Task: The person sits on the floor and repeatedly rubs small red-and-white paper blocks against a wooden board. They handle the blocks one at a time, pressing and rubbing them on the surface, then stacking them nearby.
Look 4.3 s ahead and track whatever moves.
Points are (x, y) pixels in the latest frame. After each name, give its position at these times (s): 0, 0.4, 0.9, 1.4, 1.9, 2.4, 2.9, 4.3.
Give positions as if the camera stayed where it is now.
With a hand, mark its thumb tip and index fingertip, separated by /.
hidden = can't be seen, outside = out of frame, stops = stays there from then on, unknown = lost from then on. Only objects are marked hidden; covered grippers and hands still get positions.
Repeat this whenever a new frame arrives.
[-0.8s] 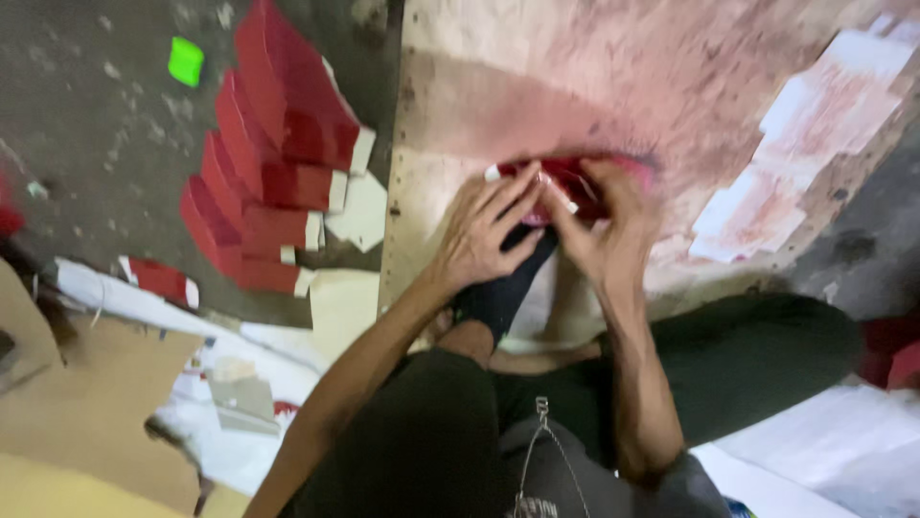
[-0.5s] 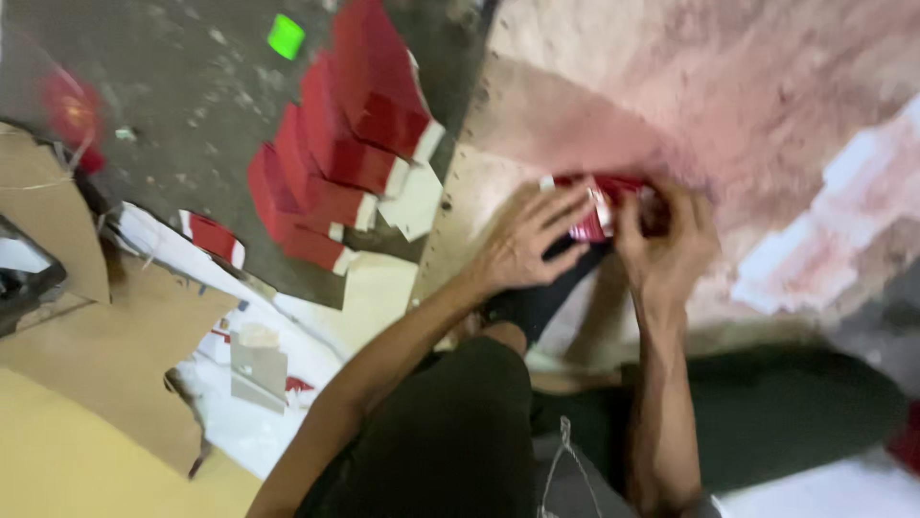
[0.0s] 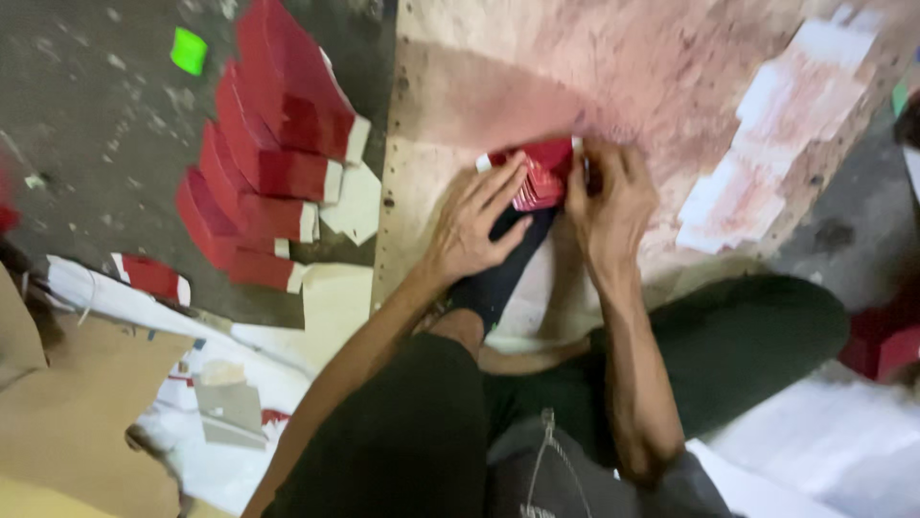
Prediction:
stack of glossy red paper box blanks: (540, 174) (555, 175) (552, 165) (544, 171) (551, 169) (556, 170) (556, 169) (573, 179)
left hand: (527, 223)/(523, 169) (526, 225)/(523, 168) (521, 225)/(519, 169) (518, 224)/(516, 176) (505, 211)/(511, 179) (500, 211)/(511, 181) (495, 215)/(511, 187) (545, 254)/(559, 189)
right hand: (562, 169)/(579, 149) (557, 175)/(570, 156) (546, 176)/(564, 158) (544, 182)/(572, 160) (543, 179)/(563, 158) (551, 179)/(568, 160) (543, 183)/(562, 160) (577, 203)/(605, 181)

